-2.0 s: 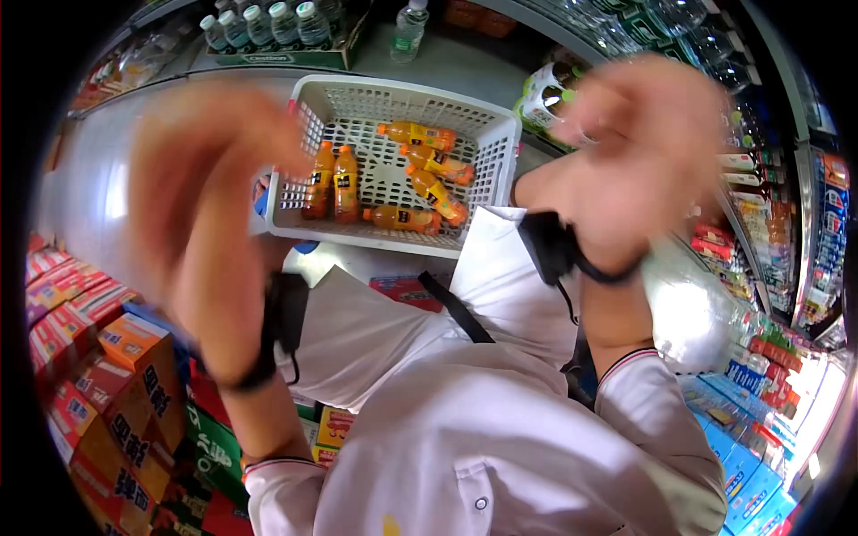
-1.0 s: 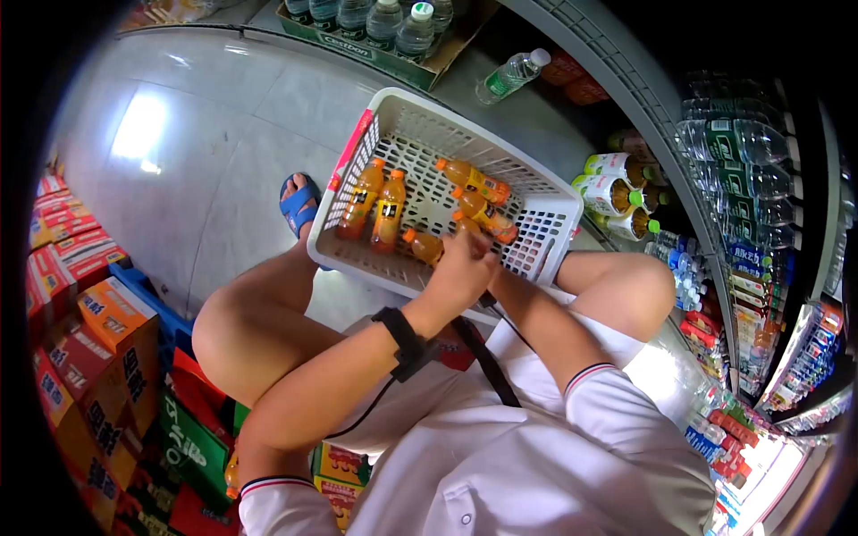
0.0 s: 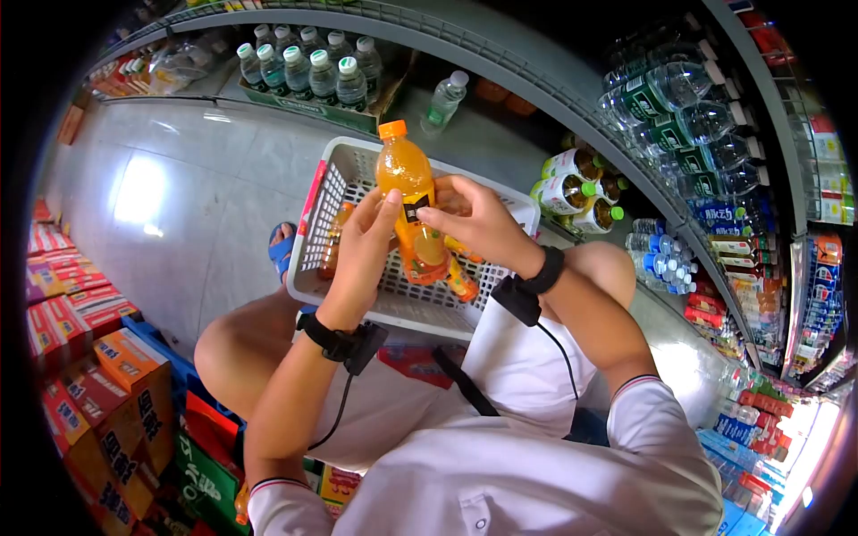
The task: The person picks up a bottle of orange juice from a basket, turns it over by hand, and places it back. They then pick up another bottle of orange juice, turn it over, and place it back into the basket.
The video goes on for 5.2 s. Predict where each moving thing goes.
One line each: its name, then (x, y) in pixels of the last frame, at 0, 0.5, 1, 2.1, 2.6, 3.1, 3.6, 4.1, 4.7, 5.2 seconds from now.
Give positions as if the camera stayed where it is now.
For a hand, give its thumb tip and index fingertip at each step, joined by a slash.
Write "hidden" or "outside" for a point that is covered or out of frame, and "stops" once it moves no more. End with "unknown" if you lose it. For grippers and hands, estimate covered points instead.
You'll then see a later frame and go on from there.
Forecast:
orange juice bottle with yellow label: (412, 205) (393, 212) (400, 211) (409, 207) (411, 207) (415, 208) (413, 208) (402, 213) stops
left hand: (394, 192)/(405, 188) (387, 197)/(401, 189) (390, 211)/(398, 188) (400, 211)/(391, 182) (403, 213)/(391, 182) (404, 216)/(389, 188) (407, 215)/(406, 196) (393, 204)/(400, 194) (389, 204)/(397, 194) (387, 207)/(394, 197)
right hand: (424, 215)/(425, 195) (420, 210)/(415, 197) (418, 206)/(414, 196) (420, 202)/(411, 196) (423, 197)/(412, 192) (432, 186)/(416, 190) (429, 191)/(412, 190) (418, 207)/(407, 189) (414, 210)/(405, 192) (412, 209)/(404, 199)

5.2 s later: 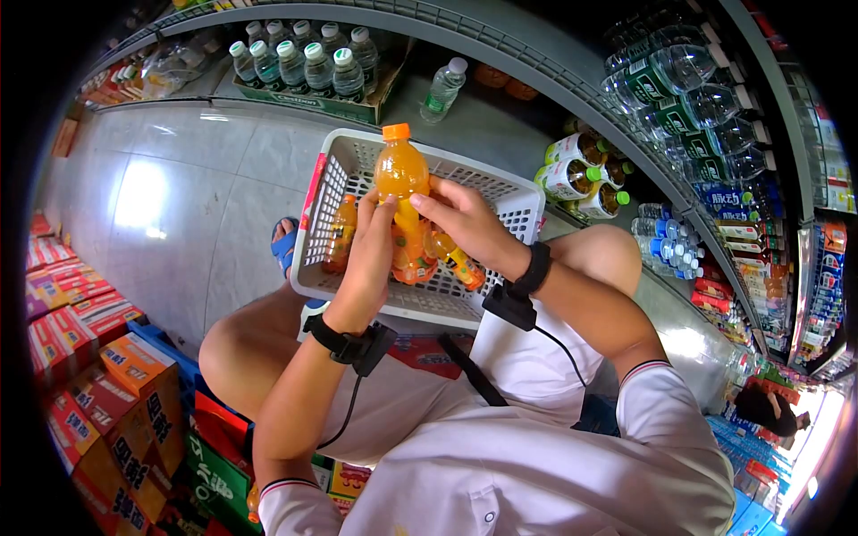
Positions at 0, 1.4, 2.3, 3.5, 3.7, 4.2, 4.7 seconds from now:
left hand: (389, 198)/(396, 188) (394, 208)/(393, 188) (403, 206)/(394, 184) stops

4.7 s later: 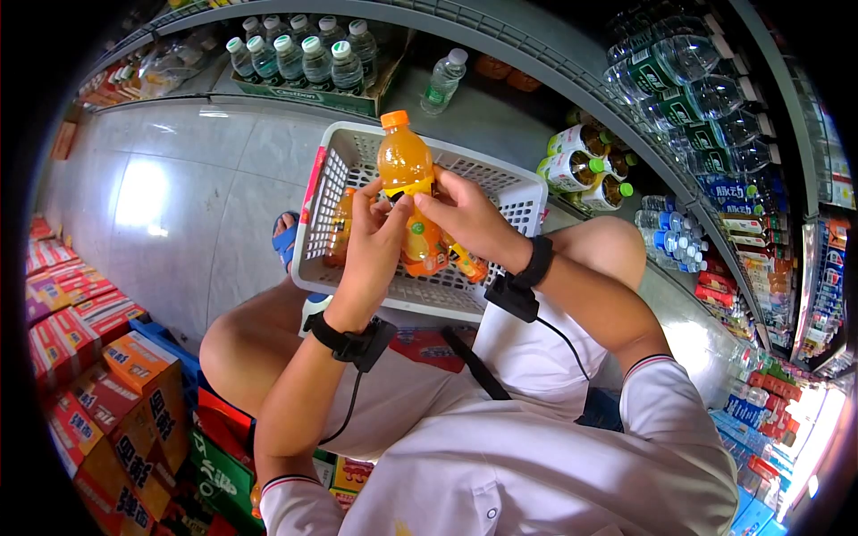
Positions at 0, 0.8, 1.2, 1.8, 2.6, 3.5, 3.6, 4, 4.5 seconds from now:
orange juice bottle with yellow label: (412, 196) (411, 195) (412, 195) (411, 198) (408, 200) (416, 197) (419, 196) (439, 183) (447, 182)
left hand: (406, 200)/(391, 182) (407, 198)/(391, 181) (408, 202)/(393, 182) (401, 200)/(392, 186) (392, 192)/(386, 187) (393, 198)/(390, 185) (402, 204)/(390, 182) (420, 211)/(405, 169) (414, 202)/(414, 172)
right hand: (418, 197)/(408, 179) (419, 195)/(409, 178) (420, 195)/(408, 179) (417, 201)/(407, 177) (414, 207)/(407, 182) (423, 186)/(409, 184) (431, 180)/(411, 186) (460, 150)/(426, 157) (472, 147)/(434, 151)

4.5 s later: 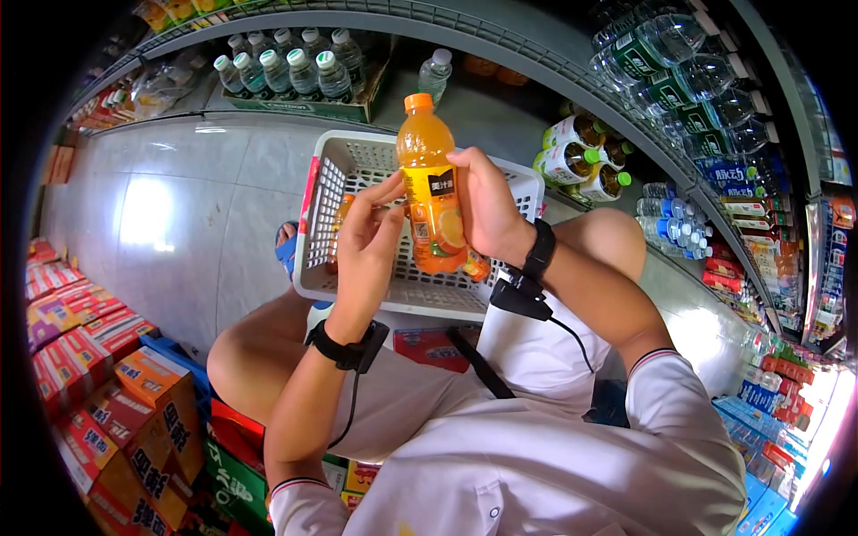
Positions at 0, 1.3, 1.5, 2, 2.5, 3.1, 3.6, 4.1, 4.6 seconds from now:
orange juice bottle with yellow label: (432, 186) (423, 196) (419, 202) (421, 215) (419, 218) (416, 215) (420, 222) (423, 223) (431, 223)
left hand: (400, 209)/(398, 178) (367, 190)/(375, 181) (366, 190)/(374, 182) (376, 194)/(372, 188) (379, 193)/(378, 187) (377, 191)/(383, 187) (390, 198)/(388, 195) (394, 200)/(390, 197) (401, 207)/(394, 200)
right hand: (454, 149)/(417, 156) (434, 173)/(400, 174) (422, 183)/(400, 170) (424, 179)/(398, 193) (419, 185)/(396, 194) (410, 196)/(394, 193) (416, 190)/(397, 199) (421, 185)/(396, 200) (428, 182)/(403, 203)

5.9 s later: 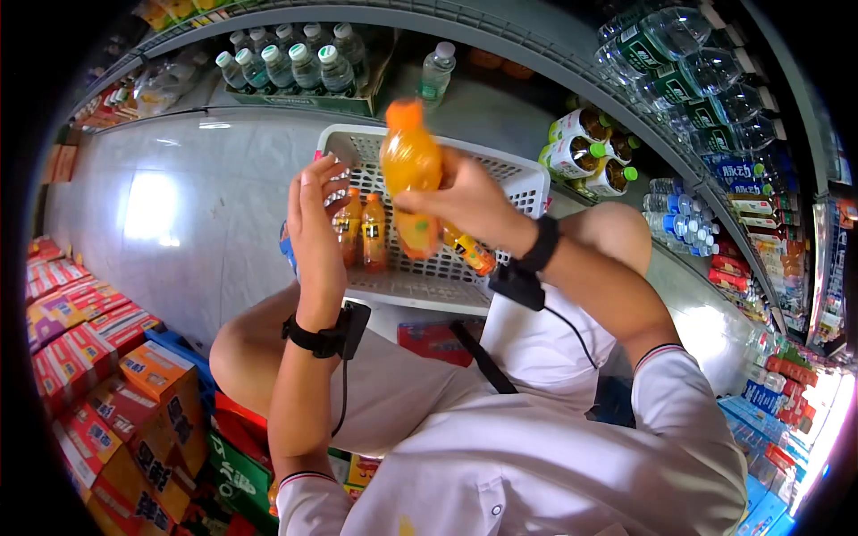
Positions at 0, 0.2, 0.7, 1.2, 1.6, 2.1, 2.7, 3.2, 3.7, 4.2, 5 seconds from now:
orange juice bottle with yellow label: (413, 182) (424, 162) (398, 234) (432, 212) (434, 214) (420, 206) (395, 207) (400, 211) (400, 218) (409, 218) (418, 222)
left hand: (305, 172)/(332, 157) (290, 178)/(321, 167) (288, 180)/(309, 174) (274, 184)/(291, 180) (326, 173)/(352, 167) (384, 178)/(401, 158) (390, 188)/(379, 164) (390, 188)/(382, 170) (353, 188)/(383, 178) (348, 192)/(376, 184) (359, 197)/(383, 192)
right hand: (400, 199)/(403, 163) (411, 190)/(410, 143) (384, 265)/(382, 210) (442, 202)/(391, 200) (422, 215)/(397, 196) (409, 193)/(393, 175) (406, 204)/(409, 174) (413, 198)/(415, 168) (406, 202)/(402, 176) (415, 180)/(406, 174) (419, 175)/(413, 186)

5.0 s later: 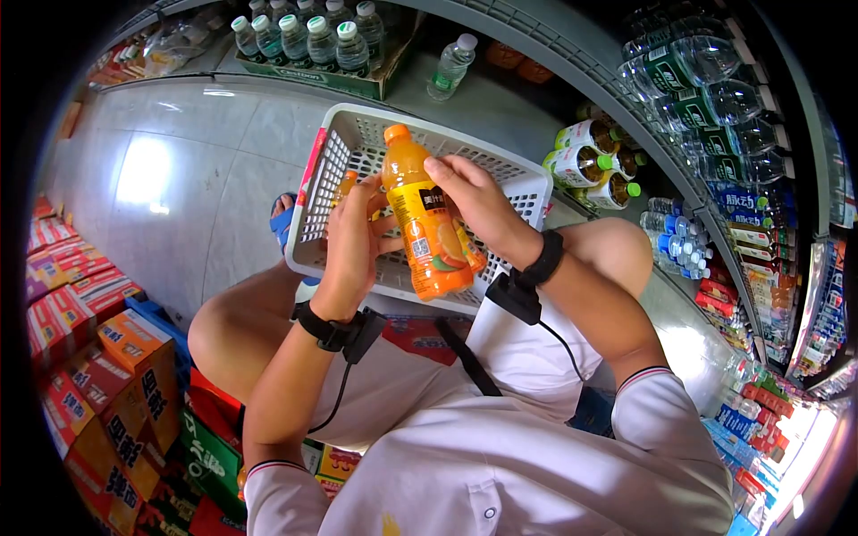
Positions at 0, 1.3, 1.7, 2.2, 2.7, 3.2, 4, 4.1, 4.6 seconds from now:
left hand: (365, 178)/(388, 177) (378, 188)/(400, 192) (384, 187)/(399, 196) (378, 182)/(400, 192) (378, 183)/(398, 190) (373, 181)/(388, 184) (379, 185)/(398, 189) stops
right hand: (431, 163)/(420, 174) (427, 166)/(421, 187) (422, 172)/(418, 188) stops

